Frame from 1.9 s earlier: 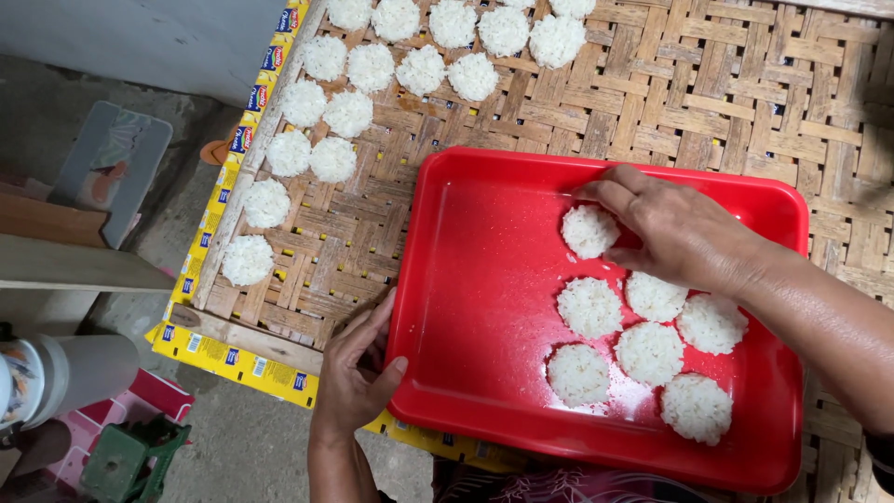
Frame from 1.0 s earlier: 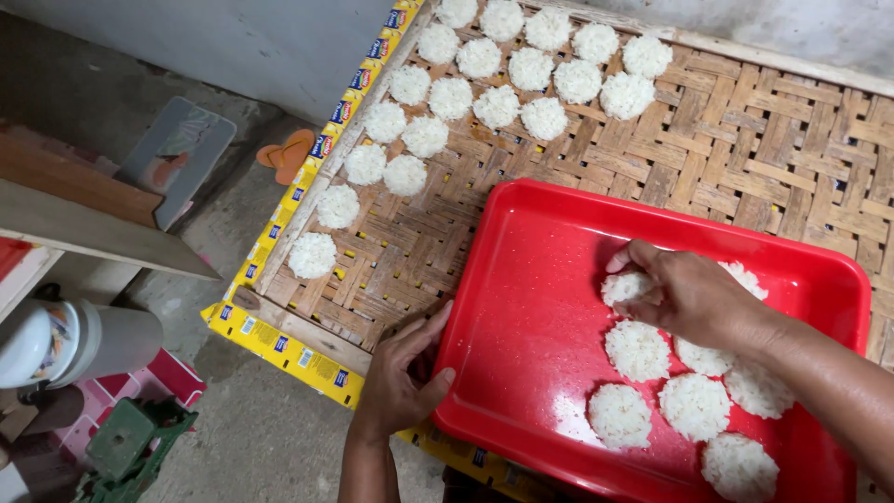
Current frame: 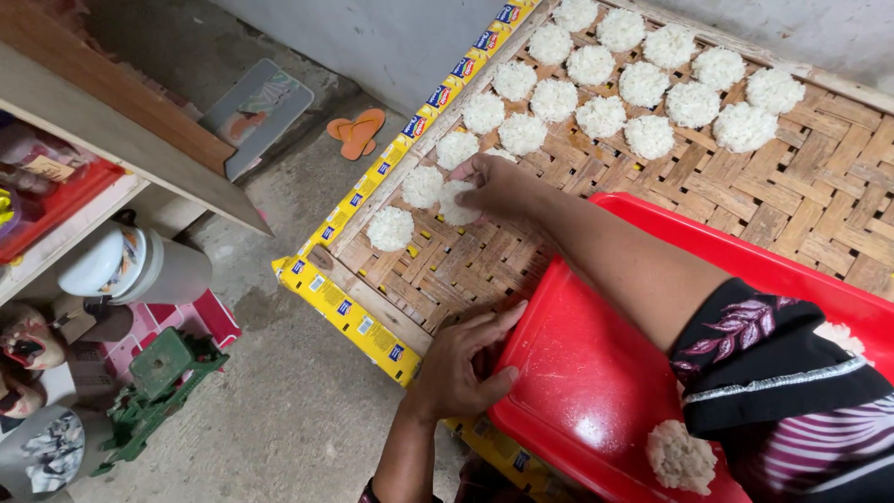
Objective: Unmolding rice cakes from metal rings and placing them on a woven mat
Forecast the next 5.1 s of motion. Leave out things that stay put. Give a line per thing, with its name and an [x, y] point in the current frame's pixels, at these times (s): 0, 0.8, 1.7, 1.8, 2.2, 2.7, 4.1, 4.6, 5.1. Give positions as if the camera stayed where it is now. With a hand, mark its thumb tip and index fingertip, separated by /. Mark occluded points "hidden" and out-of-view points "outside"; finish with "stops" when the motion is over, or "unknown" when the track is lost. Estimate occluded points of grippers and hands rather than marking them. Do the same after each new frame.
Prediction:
red plastic tray: [670, 370] [651, 374] [730, 384] [732, 386] [729, 390] [730, 387] [653, 366] [640, 364] [655, 369]
round white rice cake: [717, 385] [717, 385] [717, 385] [717, 385] [705, 391] [705, 364] [461, 249] [430, 250] [427, 253]
left hand: [510, 378]/[522, 307] [507, 383]/[520, 309] [522, 361]/[536, 299] [522, 361]/[536, 299] [517, 363]/[532, 299] [517, 364]/[529, 299] [513, 380]/[523, 309] [507, 381]/[520, 309] [515, 375]/[526, 308]
right hand: [463, 203]/[457, 186] [463, 226]/[455, 189] [732, 378]/[677, 355] [725, 406]/[684, 359] [714, 425]/[692, 368] [716, 424]/[704, 329] [474, 238]/[454, 219] [436, 241]/[427, 227] [434, 218]/[430, 230]

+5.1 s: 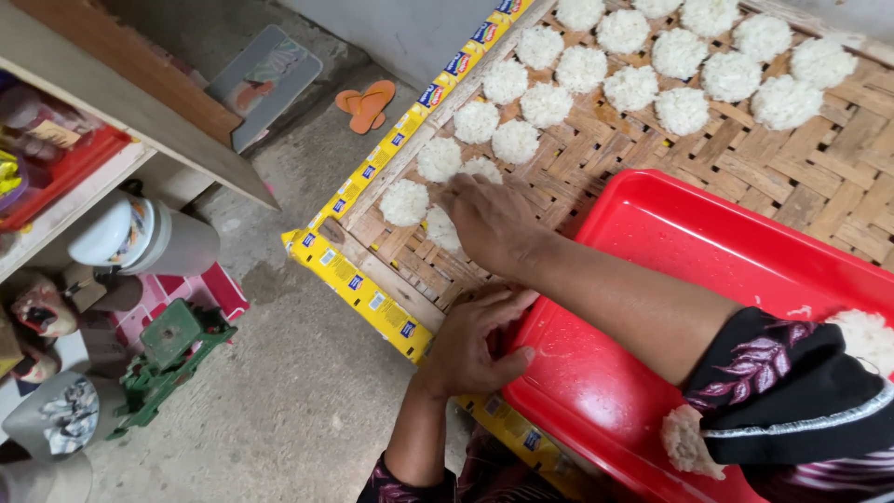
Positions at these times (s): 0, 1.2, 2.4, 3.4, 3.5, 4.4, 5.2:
red plastic tray: [684, 349] [726, 378] [767, 379] [763, 344] [753, 334] [732, 337] [724, 344]
round white rice cake: [862, 340] [846, 344] [870, 337] [737, 136] [673, 106] [585, 122] [577, 122]
left hand: [536, 354]/[548, 285] [605, 218]/[624, 184] [627, 227]/[651, 188] [658, 248]/[672, 191] [666, 253]/[673, 193] [659, 251]/[663, 198] [665, 253]/[669, 200]
right hand: [452, 191]/[447, 204] [865, 401]/[886, 322] outside [771, 126]/[740, 114] [692, 90]/[672, 79] [607, 121]/[590, 114] [561, 142]/[571, 108]

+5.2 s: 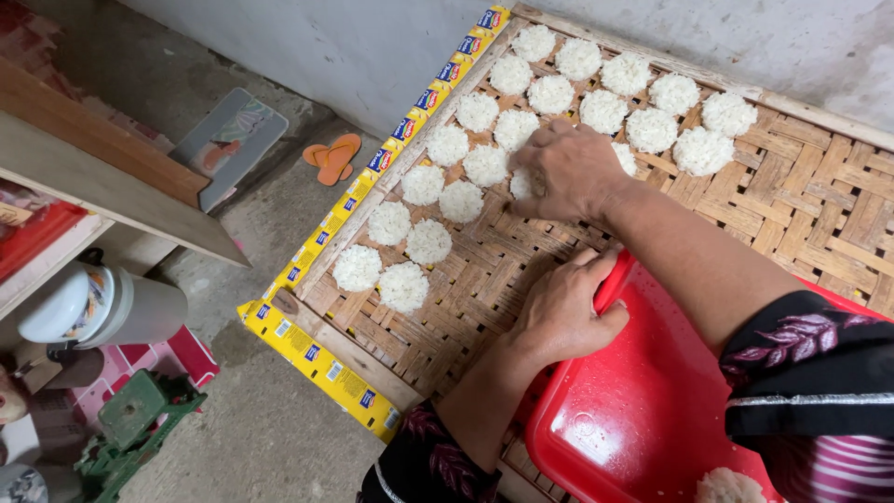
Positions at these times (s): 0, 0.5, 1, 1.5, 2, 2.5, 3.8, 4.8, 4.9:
red plastic tray: [684, 398] [724, 430] [745, 429] [746, 434] [749, 441] [783, 450] [714, 403] [750, 435] [775, 446]
round white rice cake: [731, 488] [731, 488] [731, 488] outside outside [767, 442] [496, 219] stops
left hand: [619, 309]/[617, 256] [601, 303]/[610, 257] [586, 294]/[609, 252] [585, 297]/[615, 259] [588, 299]/[617, 261] [602, 311]/[626, 253] [632, 333]/[633, 308] [621, 331]/[634, 280] [608, 320]/[622, 260]
right hand: [511, 203]/[519, 169] [558, 199]/[550, 158] outside/[685, 435] outside/[662, 458] outside/[686, 459] [742, 498]/[691, 411] [516, 218]/[494, 199] [674, 277]/[649, 266] [770, 313]/[748, 298]

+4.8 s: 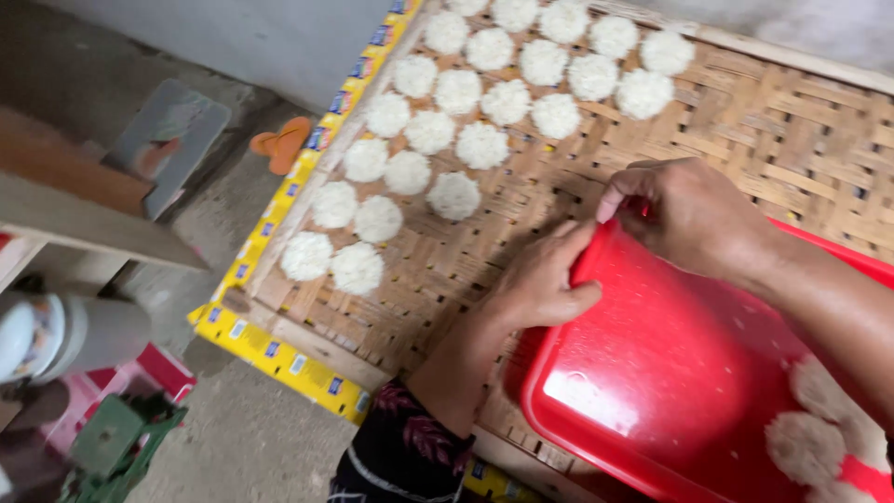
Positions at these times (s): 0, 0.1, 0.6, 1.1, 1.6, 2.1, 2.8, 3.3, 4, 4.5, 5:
red plastic tray: [719, 370] [743, 377] [728, 364] [726, 361] [725, 361] [725, 367] [725, 370] [771, 390] [687, 363] [681, 348] [690, 351]
round white rice cake: [821, 387] [821, 387] [821, 387] [829, 364] [817, 372] [839, 352] [824, 319] [803, 347] [469, 255] [422, 236] [427, 249]
left hand: [590, 287]/[598, 234] [576, 278]/[583, 216] [562, 267]/[581, 209] [557, 263]/[579, 206] [553, 264]/[578, 216] [556, 269]/[580, 221] [553, 270]/[578, 214] [568, 328]/[566, 247] [588, 473]/[548, 378] stops
right hand: [635, 226]/[610, 218] [729, 250]/[708, 238] [860, 367]/[834, 338] [811, 368]/[770, 326] [835, 379]/[788, 339] [827, 359]/[787, 336] [797, 329]/[813, 280] [794, 378]/[793, 330] [481, 253]/[455, 228] [454, 239]/[425, 212] [460, 269]/[457, 235]

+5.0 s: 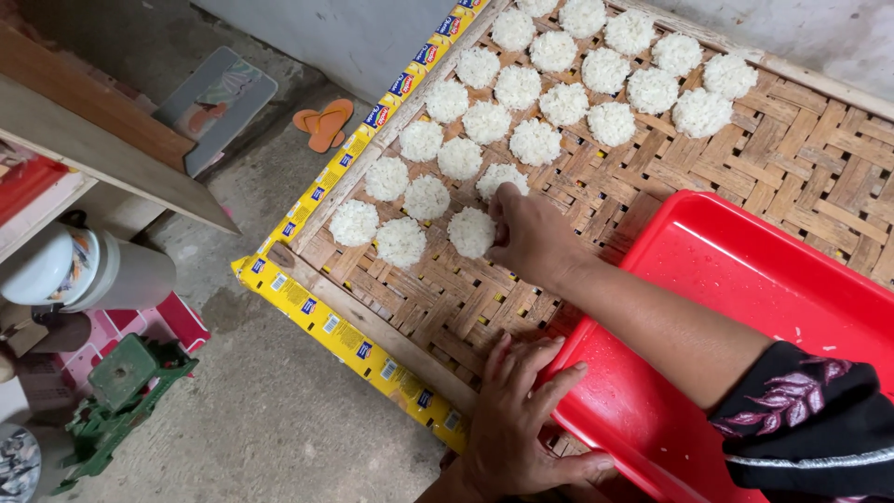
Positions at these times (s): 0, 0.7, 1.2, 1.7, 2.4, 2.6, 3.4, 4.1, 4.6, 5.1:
red plastic tray: [733, 356] [771, 380] [757, 379] [760, 376] [762, 381] [761, 385] [748, 371] [732, 360] [739, 366] [777, 396]
round white rice cake: outside outside [868, 452] [889, 447] [889, 451] outside [520, 257] [441, 266] [449, 274] [446, 267]
left hand: [612, 463]/[585, 365] [589, 440]/[571, 362] [587, 440]/[566, 364] [586, 437]/[568, 372] [590, 440]/[570, 372] [589, 441]/[570, 372] [607, 455]/[584, 386] [604, 451]/[582, 387] [607, 454]/[586, 387] [597, 444]/[572, 379]
right hand: [498, 257]/[501, 223] [874, 378]/[862, 359] [842, 482]/[852, 432] [845, 483]/[837, 417] [872, 477]/[884, 428] [869, 445]/[866, 377] [536, 268]/[506, 223] [473, 271]/[447, 242] [473, 296]/[477, 269] [642, 350]/[631, 345]

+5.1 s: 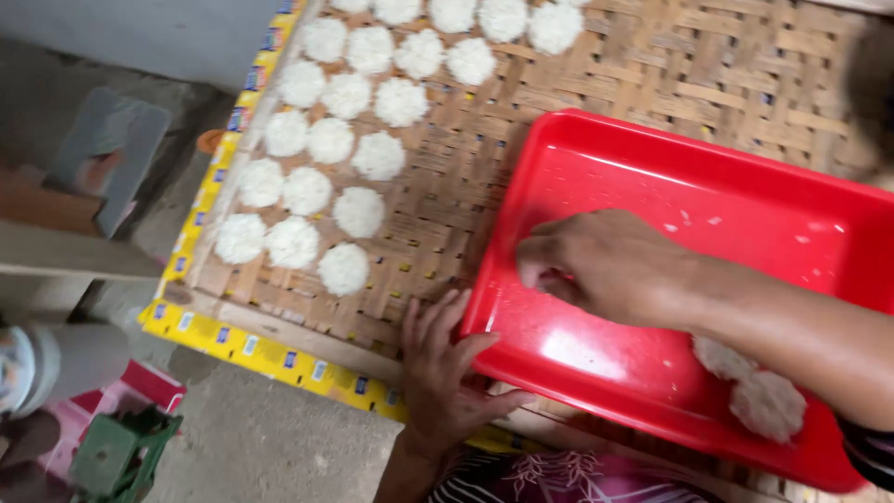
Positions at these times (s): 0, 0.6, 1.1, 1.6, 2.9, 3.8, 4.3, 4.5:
red plastic tray: [684, 296] [683, 280] [683, 280] [683, 281] [652, 287] [620, 291] stops
round white rice cake: [724, 355] [712, 344] [717, 340] [697, 326] [544, 263] [468, 104] [478, 110] [481, 112]
left hand: [535, 391]/[495, 337] [533, 381]/[493, 342] [533, 383]/[495, 344] [531, 385]/[493, 343] [546, 403]/[511, 341] [542, 407]/[493, 375] [542, 410]/[496, 374] [545, 408]/[500, 373]
right hand: [554, 288]/[543, 286] [705, 347]/[697, 335] [782, 346]/[767, 302] [763, 341]/[723, 296] [575, 269]/[531, 243] [480, 77]/[468, 75] [520, 88]/[500, 99] [521, 97]/[505, 106]

